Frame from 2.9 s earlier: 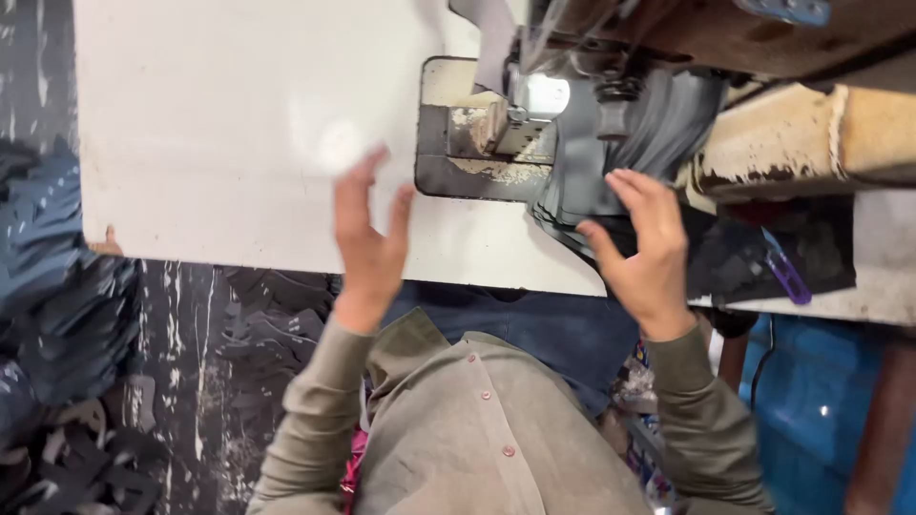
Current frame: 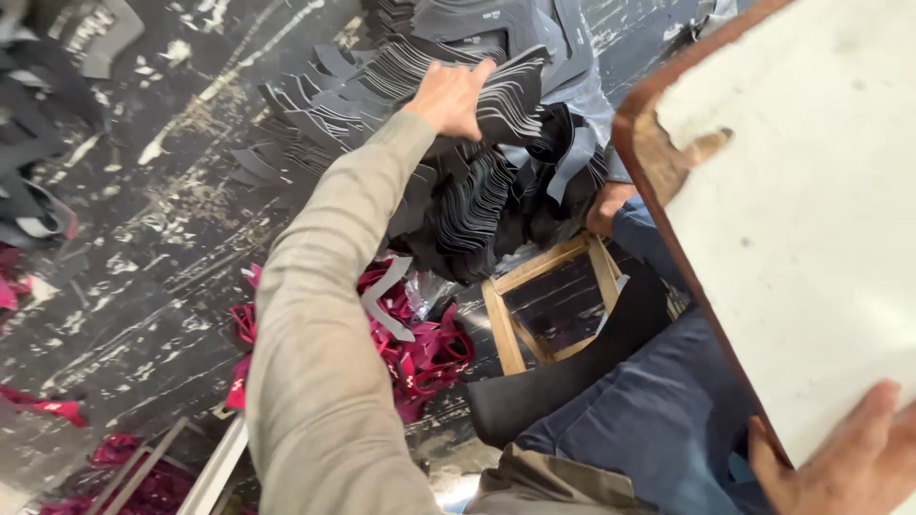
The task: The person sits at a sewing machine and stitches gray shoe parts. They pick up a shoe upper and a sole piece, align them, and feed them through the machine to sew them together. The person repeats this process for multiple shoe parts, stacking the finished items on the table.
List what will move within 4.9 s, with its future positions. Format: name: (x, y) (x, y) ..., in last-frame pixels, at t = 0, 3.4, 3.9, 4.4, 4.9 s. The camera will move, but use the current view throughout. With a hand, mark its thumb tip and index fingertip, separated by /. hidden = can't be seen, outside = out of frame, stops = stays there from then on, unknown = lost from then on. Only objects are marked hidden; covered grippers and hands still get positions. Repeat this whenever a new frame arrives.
stack of gray curved shoe pieces: (401, 69) (445, 49) (475, 56) hidden hidden
left hand: (472, 135)/(486, 66) (455, 94)/(497, 98) (405, 106)/(493, 46) unknown

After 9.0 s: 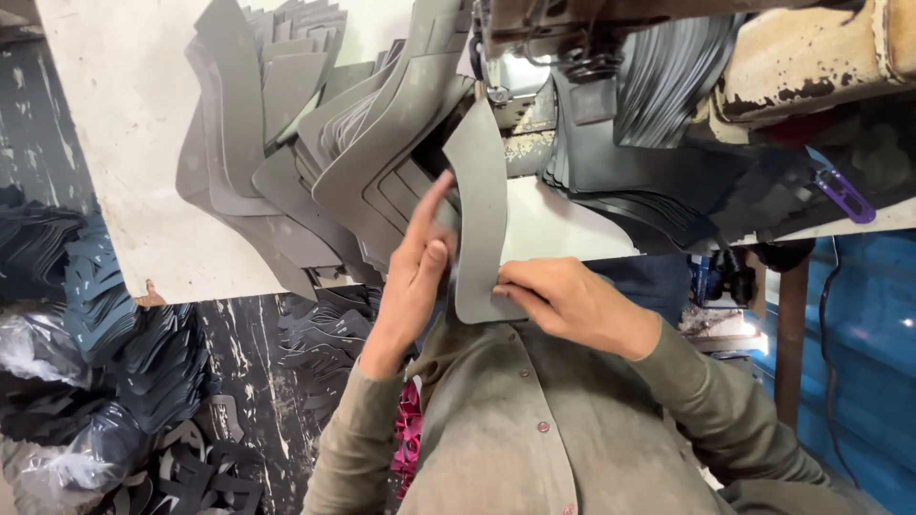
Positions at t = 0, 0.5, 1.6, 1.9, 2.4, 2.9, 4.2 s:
gray curved shoe piece: (481, 243) (483, 260) (450, 240) (454, 239) (467, 174) (488, 136) (455, 132)
dark curved shoe piece: (452, 272) (456, 254) (426, 175) (417, 150) (489, 250) (513, 183) (476, 200)
left hand: (435, 238)/(429, 178) (458, 188)/(495, 171) (462, 130)/(457, 98) (475, 138)/(455, 88) (479, 188)/(456, 145) (498, 155)/(472, 105) (456, 161)/(447, 104)
right hand: (502, 296)/(495, 281) (515, 299)/(510, 288) (469, 272)/(465, 264) (483, 259)/(479, 251) (506, 198)/(502, 191) (550, 140)/(565, 132) (496, 151)/(488, 152)

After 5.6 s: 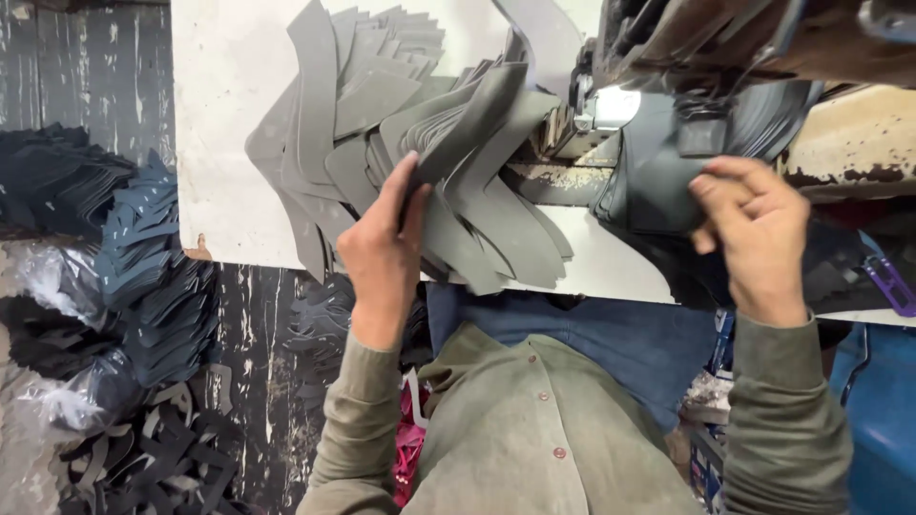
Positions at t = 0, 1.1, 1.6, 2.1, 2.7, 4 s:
gray curved shoe piece: (441, 179) (527, 259) (511, 249) (509, 246) (526, 174) (521, 168)
dark curved shoe piece: (661, 193) (502, 257) (500, 209) (499, 160) (564, 236) (541, 196)
left hand: (426, 187)/(409, 158) (508, 176)/(534, 153) (543, 162)/(555, 127) (542, 155)/(530, 107) (538, 192)/(517, 138) (520, 125)/(522, 94)
right hand: (699, 184)/(699, 178) (548, 304)/(545, 301) (510, 286)/(508, 283) (527, 264)/(524, 259) (559, 187)/(557, 183) (548, 175)/(540, 177)

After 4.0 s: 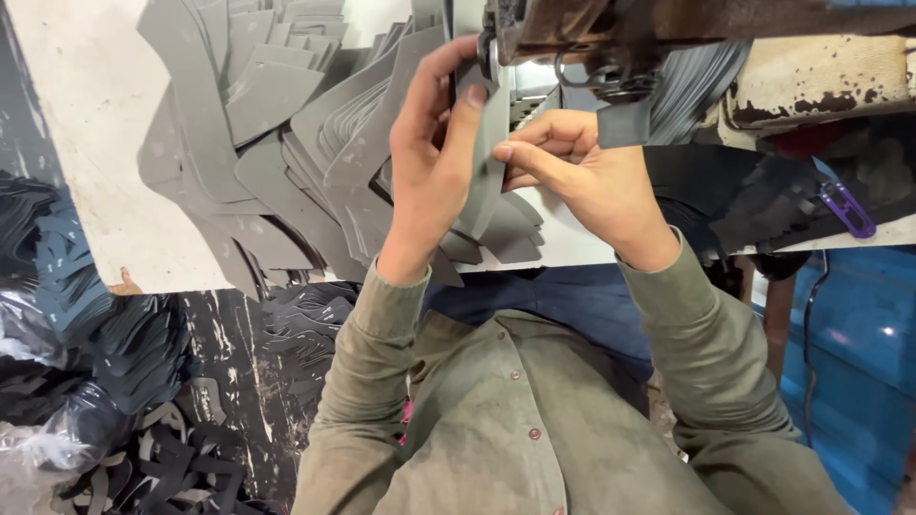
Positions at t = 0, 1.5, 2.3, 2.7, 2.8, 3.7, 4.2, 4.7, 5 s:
gray curved shoe piece: (484, 143) (577, 25) hidden hidden hidden hidden hidden hidden hidden
gray curved shoe piece: hidden (408, 190) (495, 243) (474, 228) (469, 223) (488, 161) (521, 137) (511, 144) (504, 158)
dark curved shoe piece: hidden (655, 180) (536, 167) (509, 196) (505, 187) (521, 238) (546, 176) hidden hidden
left hand: (475, 96)/(475, 58) (402, 204)/(397, 190) (502, 164)/(517, 112) (491, 143)/(499, 101) (487, 130)/(490, 92) (502, 168)/(480, 120) (513, 148)/(492, 104) (480, 90)/(478, 51) (491, 114)/(491, 71)
right hand: (512, 150)/(504, 152) (672, 202)/(669, 198) (514, 287)/(523, 283) (472, 273)/(477, 274) (469, 267)/(470, 268) (523, 184)/(523, 181) (571, 127)/(581, 115) (527, 166)/(523, 164) (522, 169)/(516, 172)

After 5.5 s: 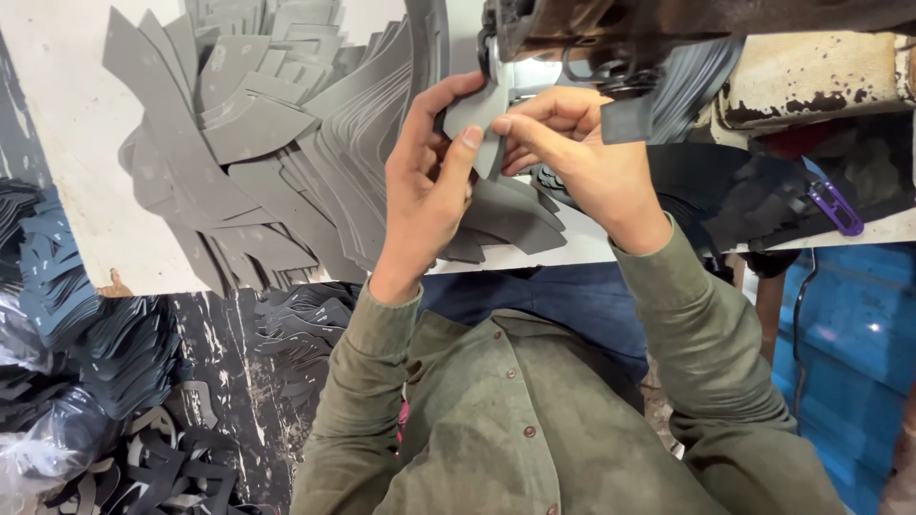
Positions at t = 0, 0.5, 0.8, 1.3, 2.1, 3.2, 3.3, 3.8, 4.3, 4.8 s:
gray curved shoe piece: (479, 114) (453, 66) (499, 16) (499, 16) hidden hidden hidden hidden hidden hidden
gray curved shoe piece: hidden hidden hidden (379, 163) (457, 236) (448, 227) (449, 230) (454, 209) (484, 151) (494, 136)
dark curved shoe piece: (579, 149) (579, 149) (579, 149) (621, 182) (409, 170) (400, 127) (405, 143) (389, 139) (438, 198) hidden
left hand: (472, 130)/(467, 78) (475, 58)/(466, 29) (515, 144)/(459, 88) (366, 174)/(353, 154) (414, 171)/(453, 142) (465, 104)/(453, 68) (473, 124)/(453, 69) (458, 111)/(436, 72) (494, 174)/(465, 127) (458, 92)/(456, 60)
right hand: (514, 122)/(503, 125) (534, 117)/(520, 117) (636, 170)/(667, 153) (656, 154)/(653, 156) (504, 263)/(497, 254) (464, 257)/(464, 251) (470, 251)/(469, 246) (479, 221)/(476, 218) (525, 143)/(534, 127) (524, 150)/(525, 140)

